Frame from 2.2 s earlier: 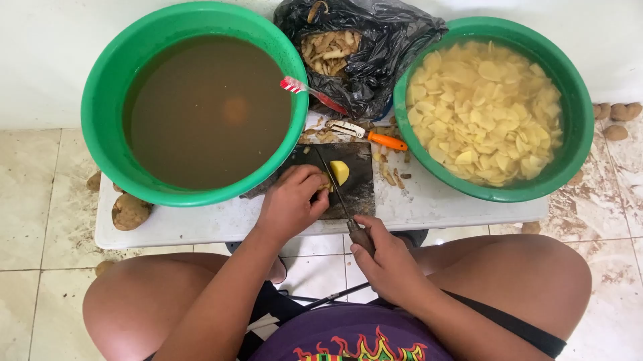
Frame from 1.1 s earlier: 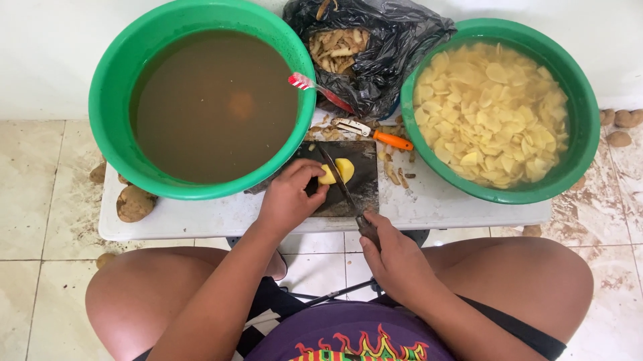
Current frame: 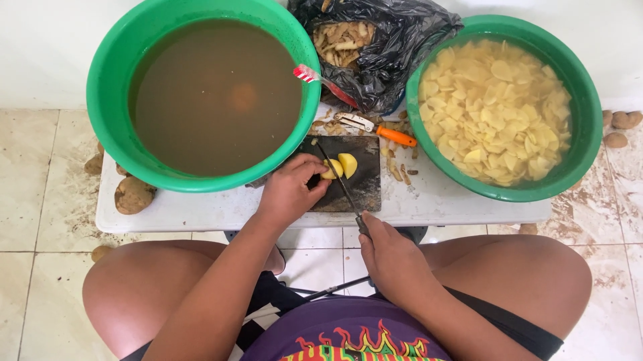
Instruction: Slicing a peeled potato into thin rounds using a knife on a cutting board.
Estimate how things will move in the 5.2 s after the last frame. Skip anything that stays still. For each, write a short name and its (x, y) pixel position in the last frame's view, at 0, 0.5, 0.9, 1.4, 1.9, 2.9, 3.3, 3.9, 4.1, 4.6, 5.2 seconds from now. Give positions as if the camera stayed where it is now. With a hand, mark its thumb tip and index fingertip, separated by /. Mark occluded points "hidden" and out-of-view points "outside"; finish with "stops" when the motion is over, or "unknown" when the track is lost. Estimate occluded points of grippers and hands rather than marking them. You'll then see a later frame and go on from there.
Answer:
knife with wooden handle: (353, 205) (358, 209) (356, 208) (354, 205) (349, 204) (345, 208) (344, 209) (348, 208) (346, 205) (344, 208) (341, 211)
peeled potato piece: (329, 169) (327, 171) (320, 176) (316, 176) (317, 175) (316, 173) (314, 174) (312, 178) (308, 180) (317, 181) (315, 179)
left hand: (326, 179)/(327, 170) (327, 183)/(325, 174) (324, 181)/(318, 170) (310, 177)/(309, 171) (311, 173)/(316, 165) (315, 183)/(315, 171) (316, 182)/(313, 173) (313, 185)/(310, 172) (306, 187)/(307, 170) (314, 185)/(316, 177) (307, 184)/(309, 185)

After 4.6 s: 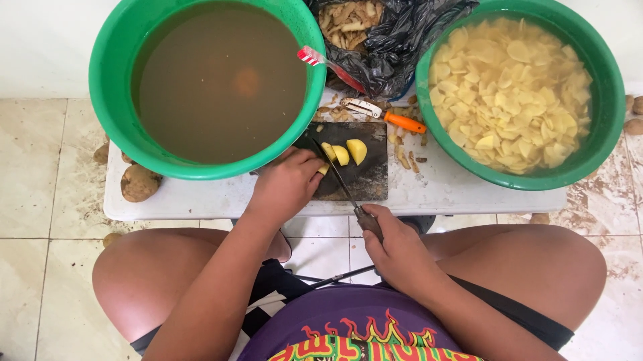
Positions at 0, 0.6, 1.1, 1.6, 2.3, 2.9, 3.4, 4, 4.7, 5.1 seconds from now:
knife with wooden handle: (350, 198) (347, 201) (346, 202) (345, 204) (350, 206) (346, 207) (347, 212) (351, 211) (346, 213) (346, 214)
left hand: (319, 174)/(321, 165) (312, 173)/(314, 174) (311, 172)/(314, 172) (311, 174)/(314, 173) (310, 175)/(311, 174) (311, 175)/(311, 175) (310, 174)/(310, 177) (312, 174)/(315, 170) stops
right hand: (369, 234)/(366, 207) (364, 239)/(362, 212) (364, 240)/(362, 215) (361, 242)/(358, 215) (367, 245)/(365, 218) (362, 247)/(360, 219) (361, 249)/(357, 221) (365, 248)/(364, 223) (362, 252)/(361, 228) (360, 251)/(358, 228)

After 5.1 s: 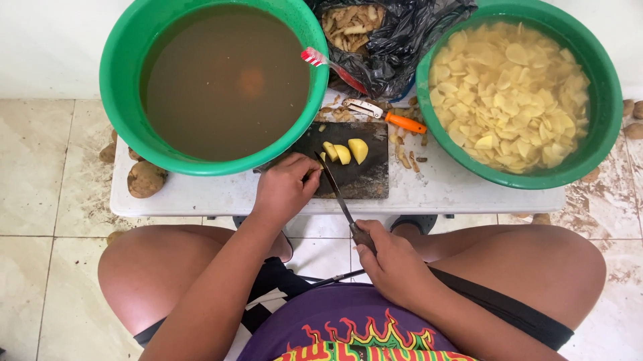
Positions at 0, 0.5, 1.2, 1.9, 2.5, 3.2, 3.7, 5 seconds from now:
knife with wooden handle: (347, 212) (351, 213) (348, 211) (345, 212) (352, 218) (366, 221) (374, 203) (348, 213)
large potato wedge: (359, 150) (359, 150) (359, 150) (359, 150) (359, 150) (359, 150) (370, 148) (377, 146)
medium potato chunk: (343, 153) (343, 153) (343, 153) (343, 153) (343, 153) (343, 153) (357, 150) (363, 149)
small potato chunk: (331, 150) (331, 150) (331, 150) (331, 150) (331, 150) (331, 150) (346, 146) (351, 144)
right hand: (360, 248)/(359, 225) (362, 251)/(361, 227) (363, 248)/(361, 225) (361, 246)/(358, 224) (367, 257)/(365, 233) (387, 263)/(382, 233) (387, 239)/(386, 215) (365, 251)/(361, 226)

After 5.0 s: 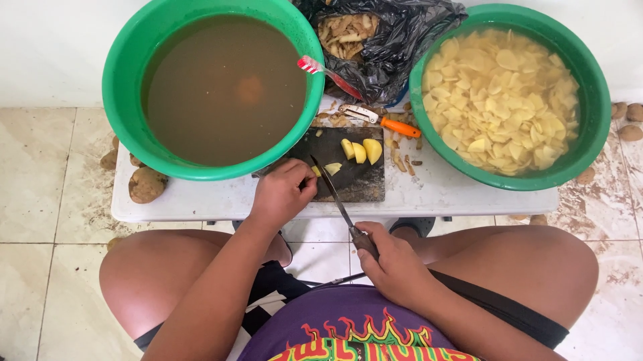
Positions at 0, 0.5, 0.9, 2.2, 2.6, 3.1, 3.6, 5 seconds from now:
knife with wooden handle: (346, 216) (345, 217) (347, 220) (345, 218) (347, 217) (344, 216) (345, 220) (360, 207)
right hand: (362, 253)/(358, 228) (360, 250)/(355, 227) (361, 257)/(357, 231) (364, 256)/(360, 231) (365, 255)/(361, 231) (362, 252)/(356, 229) (359, 251)/(355, 229) (372, 240)/(374, 217)

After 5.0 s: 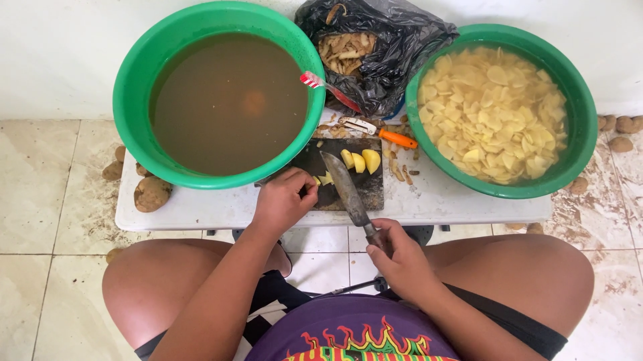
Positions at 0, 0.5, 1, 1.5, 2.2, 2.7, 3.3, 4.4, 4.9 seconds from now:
knife with wooden handle: (360, 215) (346, 218) (346, 224) (346, 225) (350, 231) (349, 229) (348, 228) (352, 233) (361, 224)
left hand: (307, 188)/(308, 193) (310, 187)/(310, 190) (310, 185)/(311, 189) (310, 185)/(312, 188) (308, 186)/(310, 191) (311, 184)/(313, 187) (310, 186)/(311, 190) (308, 186)/(310, 190) (315, 189)/(314, 182)
right hand: (371, 247)/(373, 225) (359, 253)/(359, 226) (360, 258)/(358, 234) (356, 257)/(355, 235) (361, 262)/(361, 240) (362, 262)/(361, 239) (360, 261)/(359, 238) (364, 259)/(363, 241) (375, 252)/(373, 233)

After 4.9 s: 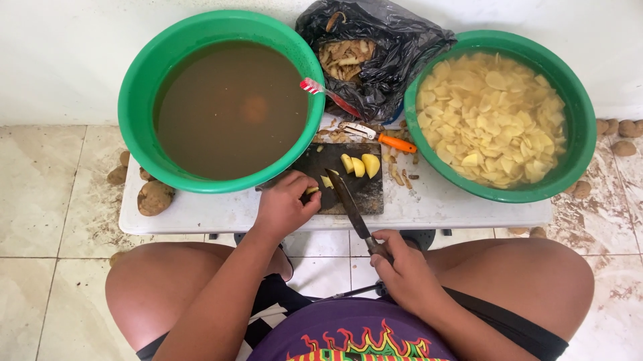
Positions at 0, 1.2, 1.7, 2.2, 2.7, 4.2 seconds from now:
knife with wooden handle: (362, 228) (376, 219) (368, 227) (365, 223) (420, 190) (350, 225)
small bunch of thin potato slices: (329, 180) (329, 180) (328, 181) (327, 176) (516, 109) hidden
right hand: (375, 256)/(374, 238) (390, 249)/(391, 233) (390, 248)/(376, 241) (390, 243)/(371, 234) (433, 224)/(410, 207) (364, 259)/(363, 240)

